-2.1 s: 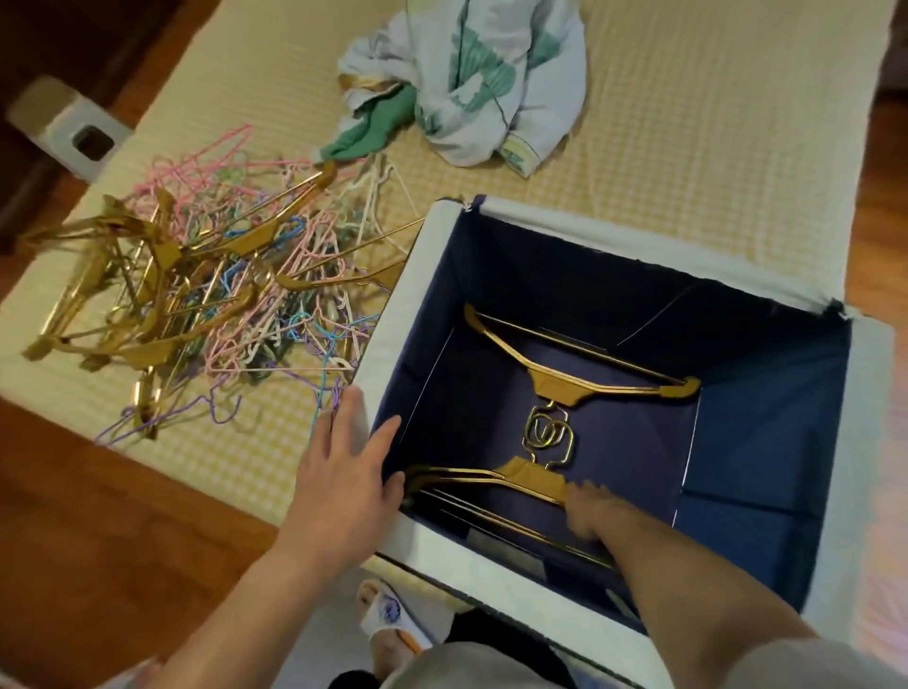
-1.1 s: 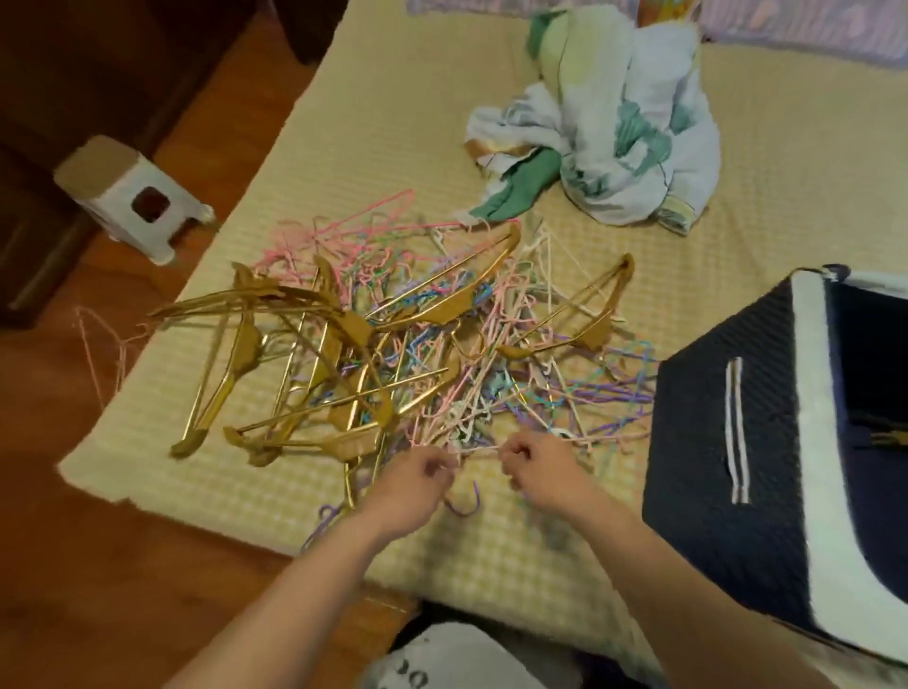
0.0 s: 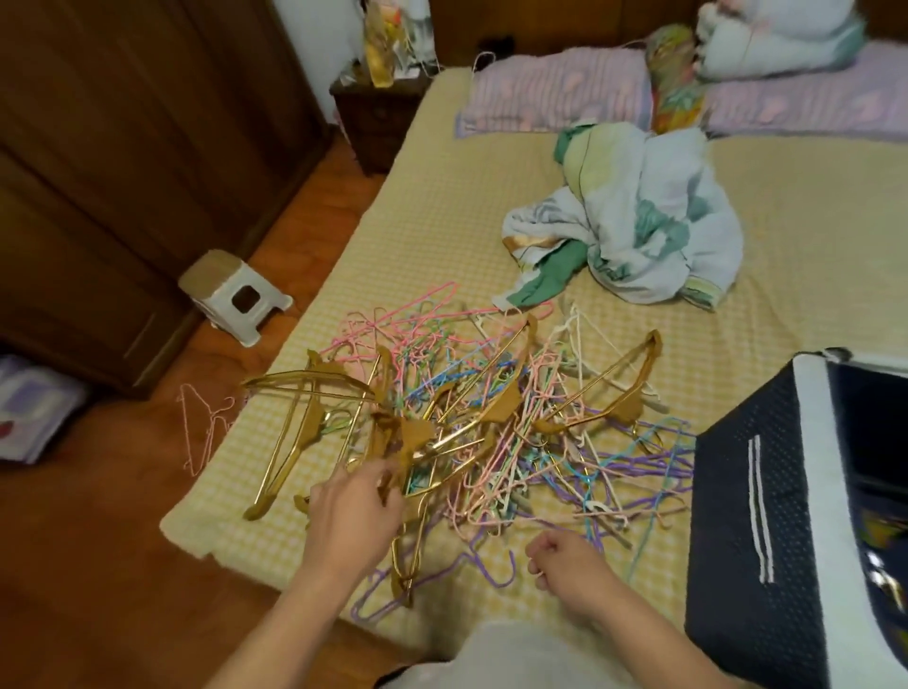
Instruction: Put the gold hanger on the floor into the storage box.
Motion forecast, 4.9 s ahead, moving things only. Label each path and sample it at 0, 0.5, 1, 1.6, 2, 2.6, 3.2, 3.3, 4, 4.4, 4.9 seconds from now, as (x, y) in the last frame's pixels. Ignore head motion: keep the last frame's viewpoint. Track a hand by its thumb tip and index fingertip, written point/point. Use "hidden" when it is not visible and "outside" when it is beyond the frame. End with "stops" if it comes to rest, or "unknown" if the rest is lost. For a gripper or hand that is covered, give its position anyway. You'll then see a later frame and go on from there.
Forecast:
gold hanger with thick hook: (409, 443) (505, 454) (419, 422) (414, 436) (422, 455) (428, 438) (428, 468) (418, 463) (405, 473) (390, 471) (391, 477)
gold hanger: (324, 378) (324, 378) (324, 378) (319, 378) (309, 389) (290, 426) (310, 386) (310, 398) (325, 363) (332, 369) (346, 375)
left hand: (394, 485)/(398, 464) (448, 553)/(460, 514) (307, 464)/(317, 456) (349, 403)/(350, 394) (341, 427)/(334, 424) (298, 506)/(297, 503) (278, 471)/(281, 461) (276, 466)/(283, 454) (322, 444)/(330, 433) (319, 448)/(327, 437) (329, 440)/(341, 433)
right hand: (541, 562)/(530, 569) (530, 415)/(504, 421) (396, 410)/(389, 419) (388, 419)/(383, 420) (394, 443)/(390, 442) (407, 431)/(396, 439) (401, 461)/(399, 466) (391, 458)/(385, 464) (380, 463)/(372, 463) (366, 456)/(360, 457) (365, 463)/(362, 464)

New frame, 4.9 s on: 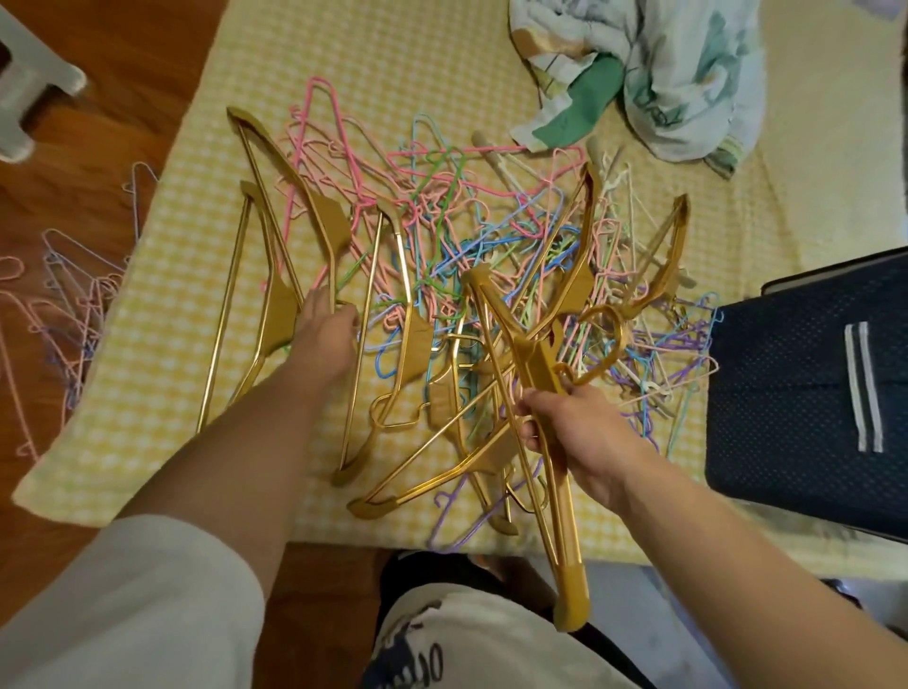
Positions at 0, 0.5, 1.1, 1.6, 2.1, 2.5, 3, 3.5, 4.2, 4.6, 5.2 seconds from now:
gold hanger with thick hook: (536, 405) (544, 401) (534, 407) (601, 350) (653, 456) (733, 476) (638, 453) (505, 437) (499, 447) (550, 456) (618, 467)
gold hanger: (312, 234) (291, 188) (233, 221) (257, 243) (532, 356) (805, 487) (709, 465) (561, 425) (529, 433) (574, 438) (630, 443)
left hand: (338, 342)/(352, 330) (310, 319)/(317, 296) (265, 343)/(274, 330) (238, 401)/(227, 366) (299, 386)/(335, 350) (498, 549)/(475, 441) (267, 432)/(344, 438) (496, 308)/(579, 327) (493, 358)/(507, 360) unknown
right hand: (523, 396)/(516, 397) (528, 393)/(521, 395) (517, 402)/(510, 405) (579, 356)/(579, 354) (704, 457)/(660, 398) (759, 470)/(747, 449) (661, 466)/(655, 430) (541, 516)/(514, 401) (670, 425)/(667, 426) unknown

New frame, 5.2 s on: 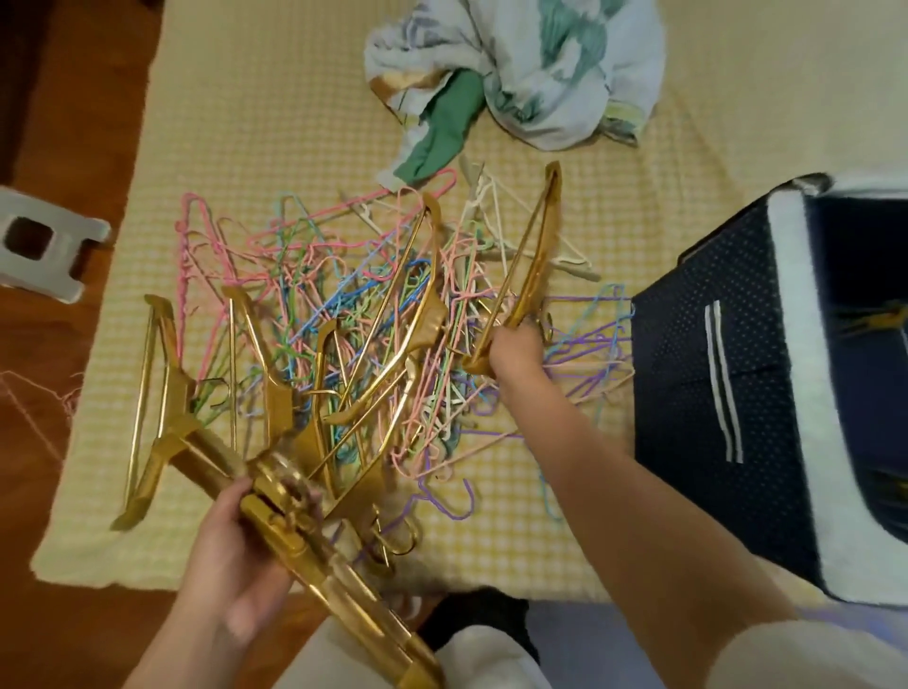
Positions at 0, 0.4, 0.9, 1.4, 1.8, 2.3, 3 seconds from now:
gold hanger with thick hook: (279, 537) (247, 582) (219, 643) (216, 641) (233, 650) (244, 629) (267, 603)
gold hanger: (294, 511) (264, 551) (235, 614) (233, 613) (247, 620) (261, 600) (283, 577)
gold hanger: (528, 281) (549, 299) (597, 316) (592, 281) (598, 314) (629, 364) hidden
left hand: (260, 472)/(284, 475) (230, 496)/(261, 496) (178, 567)/(213, 554) (168, 565)/(208, 564) (181, 565)/(216, 574) (202, 551)/(232, 545) (219, 524)/(248, 508)
right hand: (493, 332)/(492, 329) (525, 381)/(519, 377) (614, 358)/(597, 356) (626, 303)/(601, 301) (589, 362)/(574, 345) (647, 424)/(625, 407) unknown

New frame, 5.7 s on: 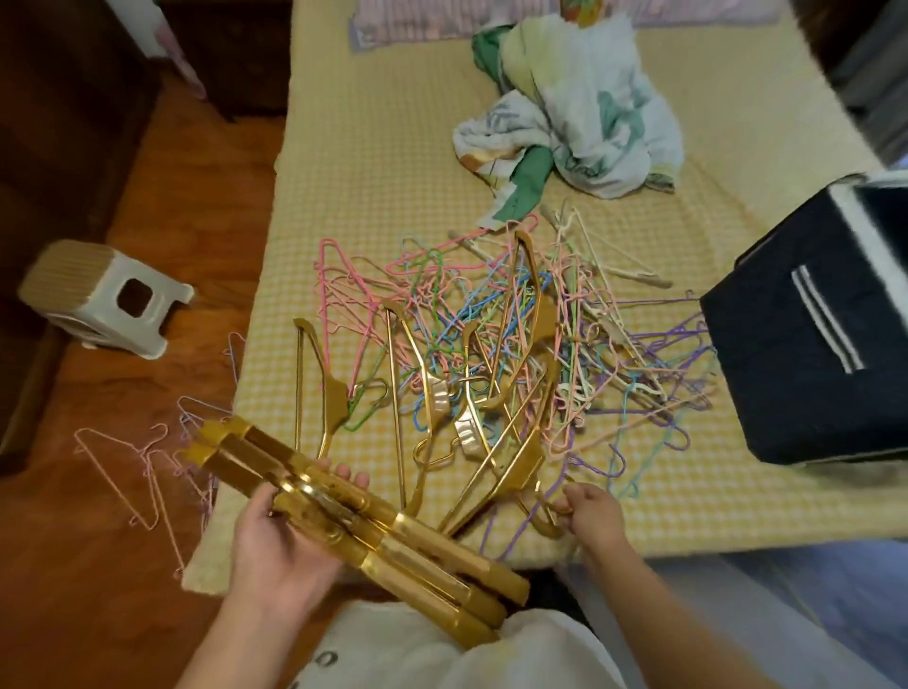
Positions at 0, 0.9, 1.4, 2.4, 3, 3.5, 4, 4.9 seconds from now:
gold hanger with thick hook: (329, 533) (632, 513) outside outside outside outside outside outside
gold hanger: (340, 514) (649, 491) outside outside outside outside outside outside
gold hanger: (355, 500) (695, 484) outside outside outside outside outside (906, 401)
gold hanger: (511, 462) (739, 450) outside outside outside outside outside (862, 397)
left hand: (298, 465)/(333, 450) (629, 428)/(663, 420) outside outside outside outside outside outside
right hand: (570, 498)/(557, 501) (877, 418)/(833, 455) outside outside outside outside outside (884, 367)/(858, 337)

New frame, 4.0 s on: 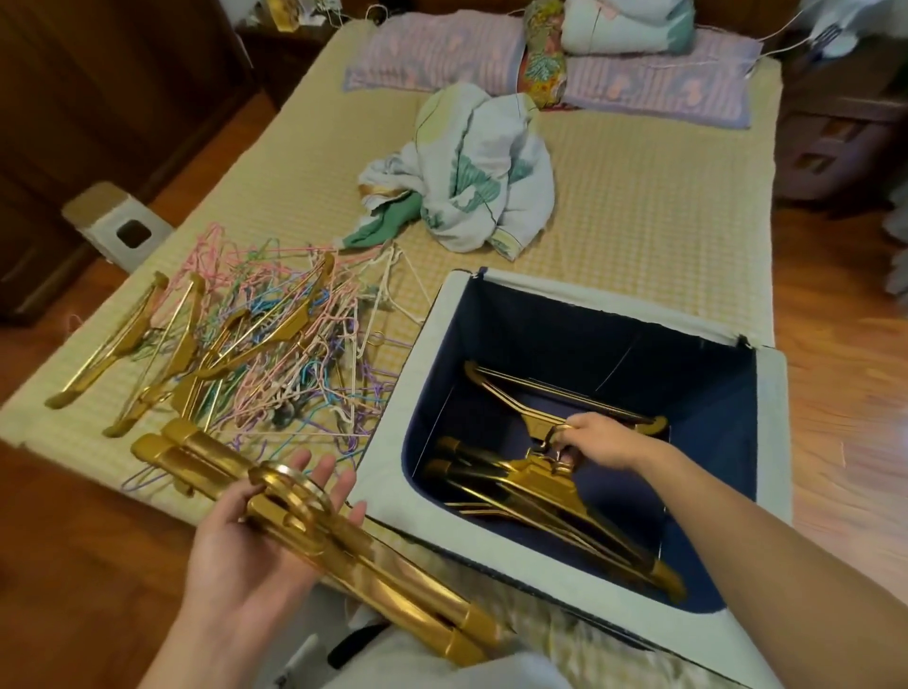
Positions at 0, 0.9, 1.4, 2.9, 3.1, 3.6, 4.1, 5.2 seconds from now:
gold hanger with thick hook: (295, 537) (303, 535) (307, 532) (325, 533) (322, 536) (335, 527) (353, 517) (286, 531)
gold hanger: (312, 517) (318, 519) (323, 514) (343, 517) (339, 519) (352, 511) (370, 501) (303, 514)
gold hanger: (539, 494) (521, 515) (521, 511) (534, 507) (531, 521) (532, 513) stops
gold hanger: (550, 483) (527, 505) (524, 506) (543, 495) (538, 514) (542, 503) (573, 437) (541, 417)
left hand: (276, 478)/(314, 444) (299, 476)/(317, 461) (310, 470)/(324, 461) (324, 476)/(341, 457) (322, 474)/(337, 463) (323, 469)/(352, 458) (348, 454)/(374, 443) (274, 475)/(306, 452)
right hand: (558, 436)/(555, 450) (544, 481)/(557, 447) (528, 523)/(551, 525) (588, 530)/(573, 514) (590, 564)/(586, 540) (595, 531)/(592, 527) (588, 472)/(589, 470) (505, 390)/(506, 388)

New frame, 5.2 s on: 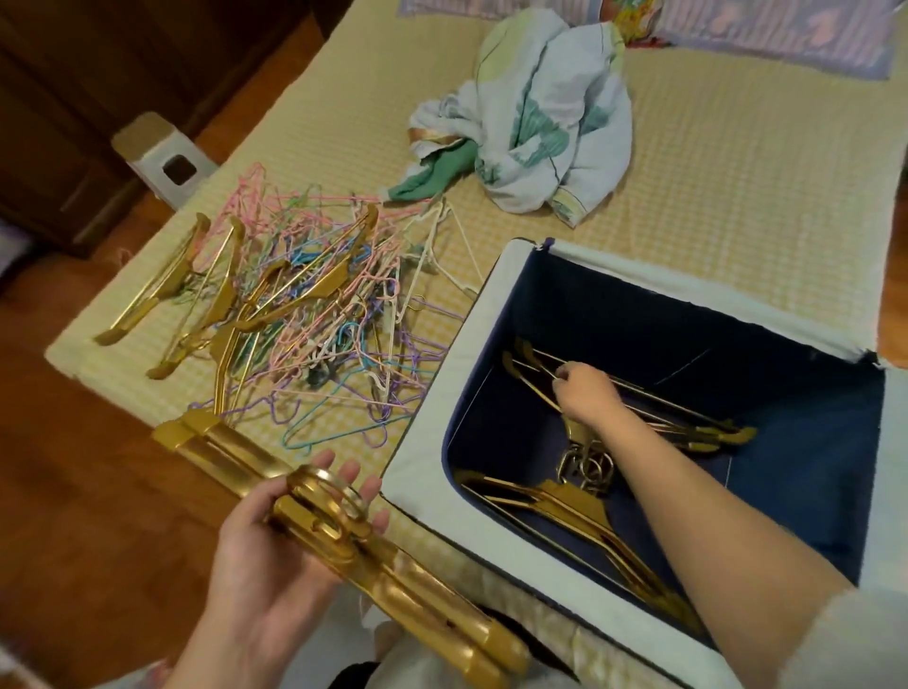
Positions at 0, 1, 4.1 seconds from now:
gold hanger with thick hook: (315, 540) (598, 447) hidden
gold hanger: (335, 521) (607, 437) hidden
gold hanger: (596, 415) (629, 411) hidden
left hand: (304, 484)/(341, 443) (358, 524)/(369, 509) (146, 537)/(159, 543)
right hand: (559, 382)/(558, 377) (621, 478)/(619, 456) (498, 414)/(493, 416)

